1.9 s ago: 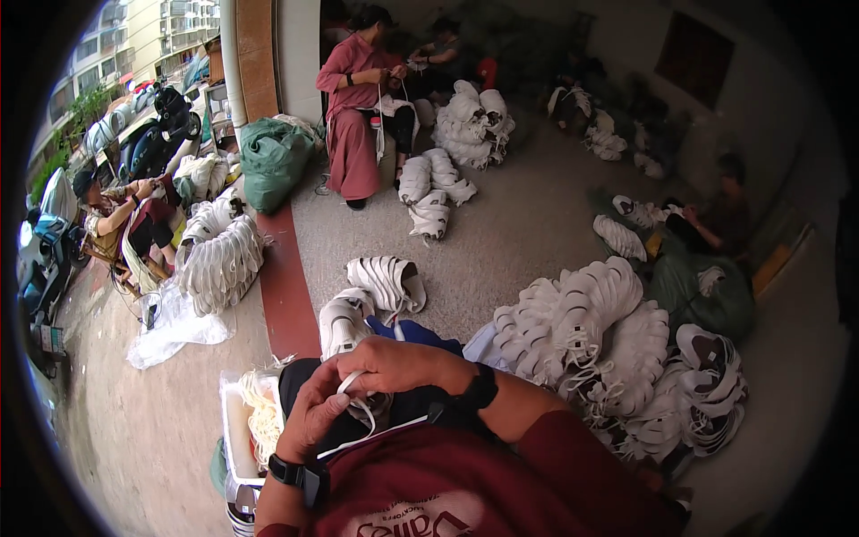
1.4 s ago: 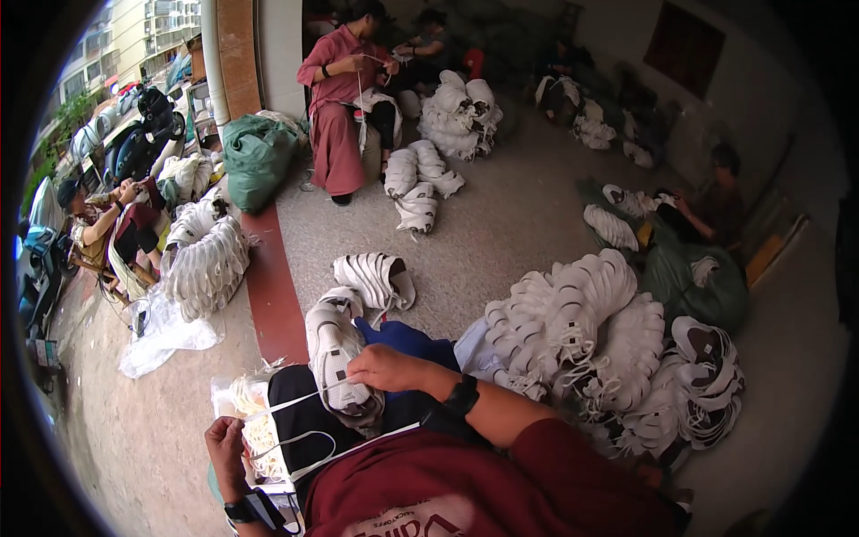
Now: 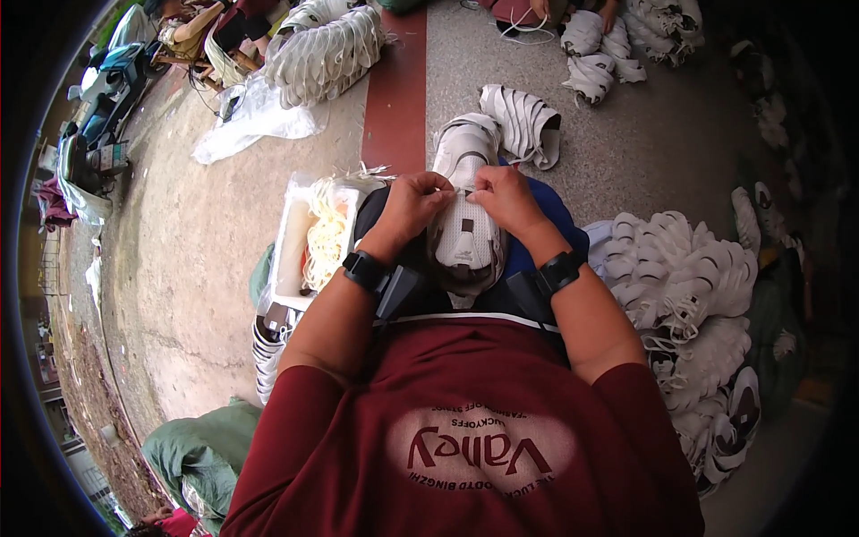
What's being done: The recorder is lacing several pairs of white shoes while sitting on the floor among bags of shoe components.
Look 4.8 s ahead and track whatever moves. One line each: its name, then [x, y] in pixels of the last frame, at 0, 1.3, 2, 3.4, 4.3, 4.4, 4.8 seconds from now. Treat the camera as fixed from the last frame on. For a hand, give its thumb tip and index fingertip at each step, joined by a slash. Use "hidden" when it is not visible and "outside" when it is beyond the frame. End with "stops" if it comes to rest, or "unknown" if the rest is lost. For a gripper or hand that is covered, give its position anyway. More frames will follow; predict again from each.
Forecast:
white mesh shoe upper: [466, 231] [468, 230] [469, 232] [468, 235] [468, 235] [469, 235] [468, 252]
flat white shoelace: [458, 192] [470, 193] [464, 192] [471, 188] [458, 192] [463, 191] [482, 188]
left hand: [449, 194]/[449, 196] [457, 192]/[455, 190] [440, 199]/[434, 199] [276, 277]/[281, 286] [429, 216]/[427, 224] [430, 214]/[430, 219] [472, 204]/[476, 195]
right hand: [471, 196]/[483, 191] [476, 203]/[485, 196] [488, 193]/[492, 192] [584, 236]/[588, 239] [484, 185]/[487, 187] [489, 189]/[490, 190] [485, 207]/[486, 197]

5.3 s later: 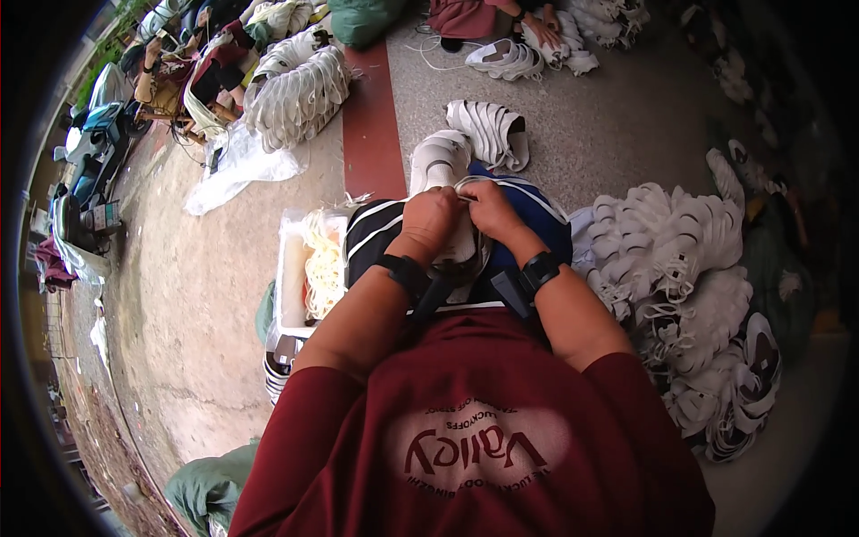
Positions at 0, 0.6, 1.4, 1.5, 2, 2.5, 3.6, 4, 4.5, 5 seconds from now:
white mesh shoe upper: [459, 239] [459, 240] [436, 233] [435, 231] [436, 232] [442, 239] [445, 239] [454, 243] stops
flat white shoelace: [462, 192] [449, 199] [430, 192] [430, 190] [434, 194] [433, 192] [428, 202] [463, 185] [444, 211] [452, 228]
left hand: [461, 202]/[449, 205] [447, 244]/[444, 240] [422, 193]/[417, 194] [425, 189]/[420, 189] [430, 195]/[422, 195] [436, 209]/[434, 203] [429, 210]/[429, 207] [438, 218]/[434, 216] [465, 304]/[467, 295] [449, 243]/[448, 242]
right hand: [469, 201]/[459, 198] [461, 206]/[460, 202] [444, 211]/[440, 194] [445, 210]/[441, 192] [443, 210]/[437, 194] [440, 201]/[440, 196] [434, 212]/[440, 218] [523, 159]/[528, 182] [478, 211]/[473, 207] [454, 234]/[446, 235]

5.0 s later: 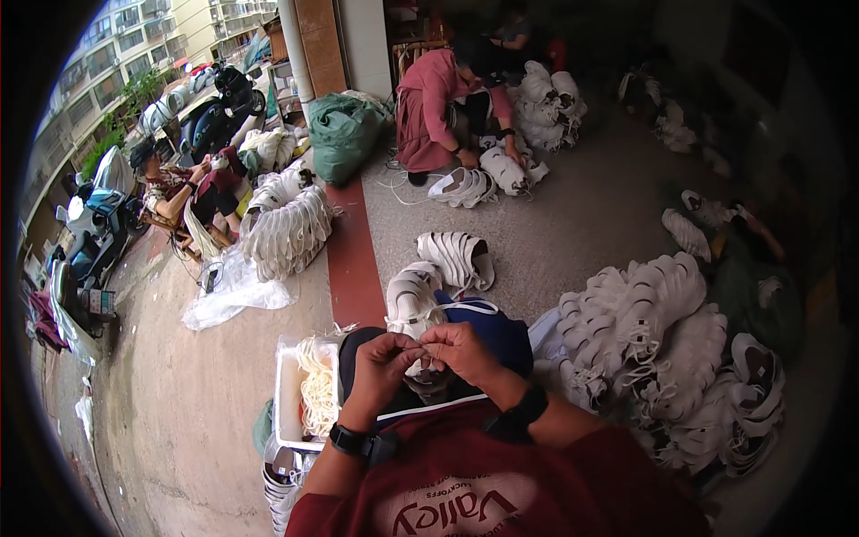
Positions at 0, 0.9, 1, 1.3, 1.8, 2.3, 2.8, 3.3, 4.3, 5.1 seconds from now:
white mesh shoe upper: [425, 360] [425, 360] [425, 360] [425, 360] [422, 348] [424, 347] [423, 348] [427, 346] stops
flat white shoelace: [420, 341] [418, 346] [418, 347] [423, 343] [458, 291] [475, 295] [472, 321] [475, 322] [473, 324] [467, 305]
left hand: [418, 352]/[417, 352] [413, 358]/[414, 357] [411, 359]/[413, 358] [417, 356]/[414, 351] [434, 368]/[430, 338] [404, 320]/[398, 316] [409, 323]/[410, 317] [411, 315]/[410, 316] [402, 309]/[405, 307] [388, 311]/[385, 309]
right hand: [423, 346]/[417, 348] [417, 360]/[420, 364] [418, 361]/[421, 365] [426, 347]/[432, 353] [645, 162]/[633, 180] [625, 238]/[607, 225] [585, 246]/[571, 235] [575, 256]/[562, 242] [563, 263]/[548, 246] [588, 250]/[574, 237]

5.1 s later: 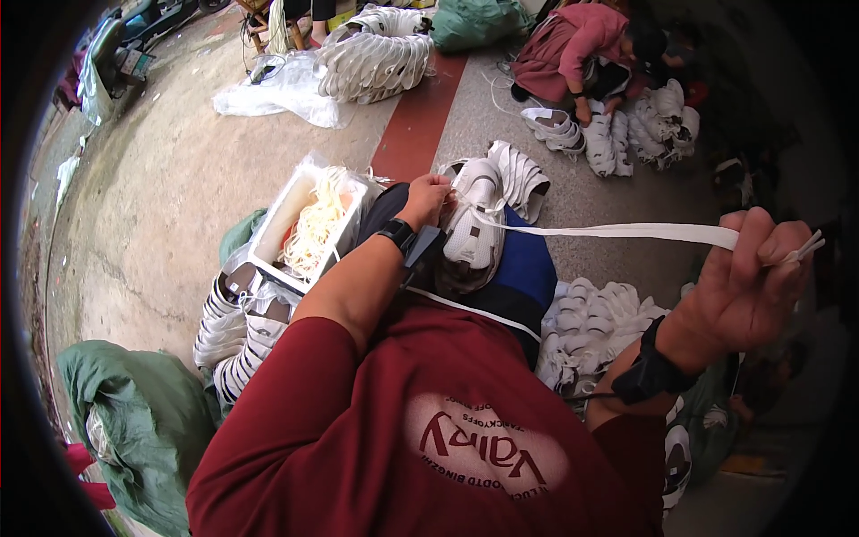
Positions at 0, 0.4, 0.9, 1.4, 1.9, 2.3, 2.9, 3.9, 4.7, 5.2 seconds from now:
white mesh shoe upper: [472, 239] [476, 244] [476, 232] [478, 234] [464, 237] [470, 240] [463, 238] [462, 221] [471, 244] [471, 244]
flat white shoelace: [577, 231] [591, 219] [460, 268] [453, 271] [464, 301] [464, 340] [463, 340] [478, 313] [470, 223] [475, 216]
left hand: [451, 185]/[450, 181] [502, 245]/[506, 227] [488, 250]/[465, 252] [485, 244]/[467, 253] [506, 260]/[484, 286] [519, 322]/[497, 317] [510, 319]/[508, 309] [516, 282]/[506, 273] [293, 259]/[290, 269] [442, 209]/[445, 207]
right hand: [793, 274]/[772, 257] [795, 217]/[756, 195] [504, 214]/[506, 201] [503, 206]/[499, 209] [469, 206]/[486, 215] [489, 207]/[496, 218] [465, 231]/[479, 222] [479, 209]/[476, 207] [577, 308]/[580, 307] [506, 238]/[500, 231]

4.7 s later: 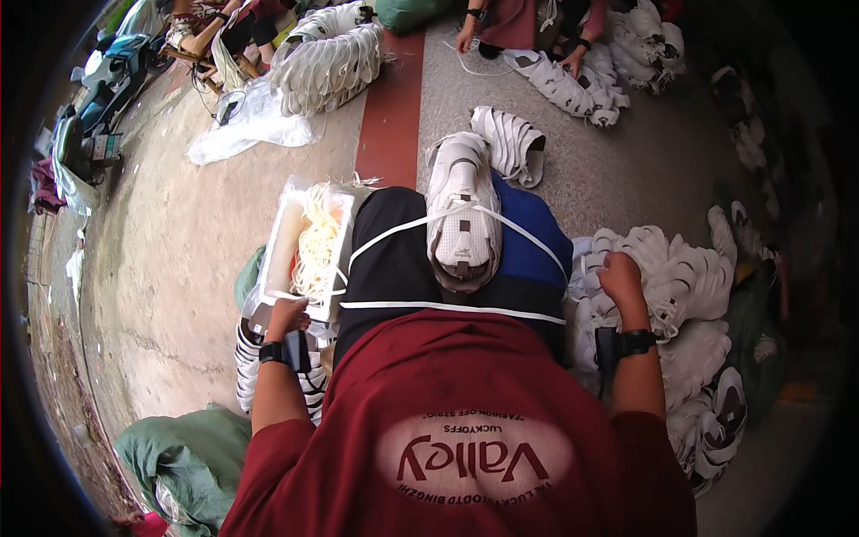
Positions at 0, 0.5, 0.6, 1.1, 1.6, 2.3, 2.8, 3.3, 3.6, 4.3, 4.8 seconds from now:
flat white shoelace: [464, 208] [464, 202] [466, 202] [470, 202] [468, 202] [463, 200] [460, 200] [482, 199] [484, 195] [460, 207] [451, 205]
left hand: [300, 291]/[300, 302] [426, 206]/[429, 202] [420, 209]/[419, 207] [257, 265]/[257, 264] [223, 310]/[218, 313] [436, 213]/[428, 216] [435, 204]/[430, 211] [476, 211]/[466, 211] [469, 222]/[462, 221] [472, 241]/[468, 241] [448, 224]/[449, 221]
right hand: [601, 271]/[604, 269] [504, 217]/[496, 210] [510, 218]/[503, 214] [646, 253]/[648, 252] [696, 310]/[697, 312] [491, 201]/[499, 208] [481, 201]/[488, 205] [481, 214]/[482, 211] [484, 213]/[485, 210] [474, 222]/[471, 214] [466, 226]/[463, 206]

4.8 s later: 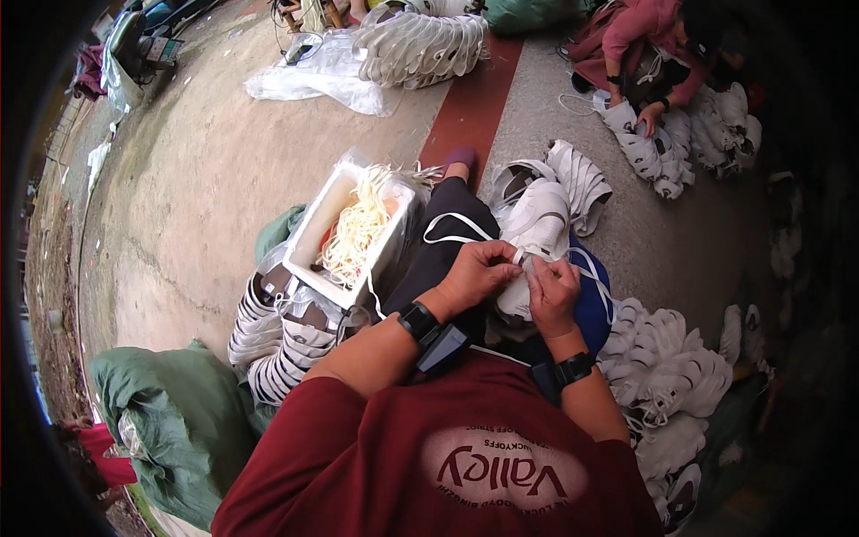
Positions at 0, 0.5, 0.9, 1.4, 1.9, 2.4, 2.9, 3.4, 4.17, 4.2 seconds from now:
flat white shoelace: [523, 251] [519, 247] [521, 251] [517, 240] [524, 239] [524, 244] [514, 247] [570, 259] [552, 295] [552, 293]
left hand: [516, 270]/[517, 267] [511, 259]/[511, 254] [512, 259]/[512, 254] [512, 246]/[511, 241] [514, 240]/[511, 239] [515, 262]/[511, 250] [504, 258]/[506, 255] [513, 259]/[508, 256] [527, 267]/[517, 264] [511, 260]/[501, 259]
right hand: [530, 276]/[535, 257] [530, 275]/[533, 255] [532, 277]/[534, 257] [521, 268]/[530, 253] [524, 264]/[532, 249] [524, 260]/[531, 248] [515, 257]/[522, 255] [642, 269]/[638, 272] [594, 302]/[591, 317] [605, 305]/[603, 319]

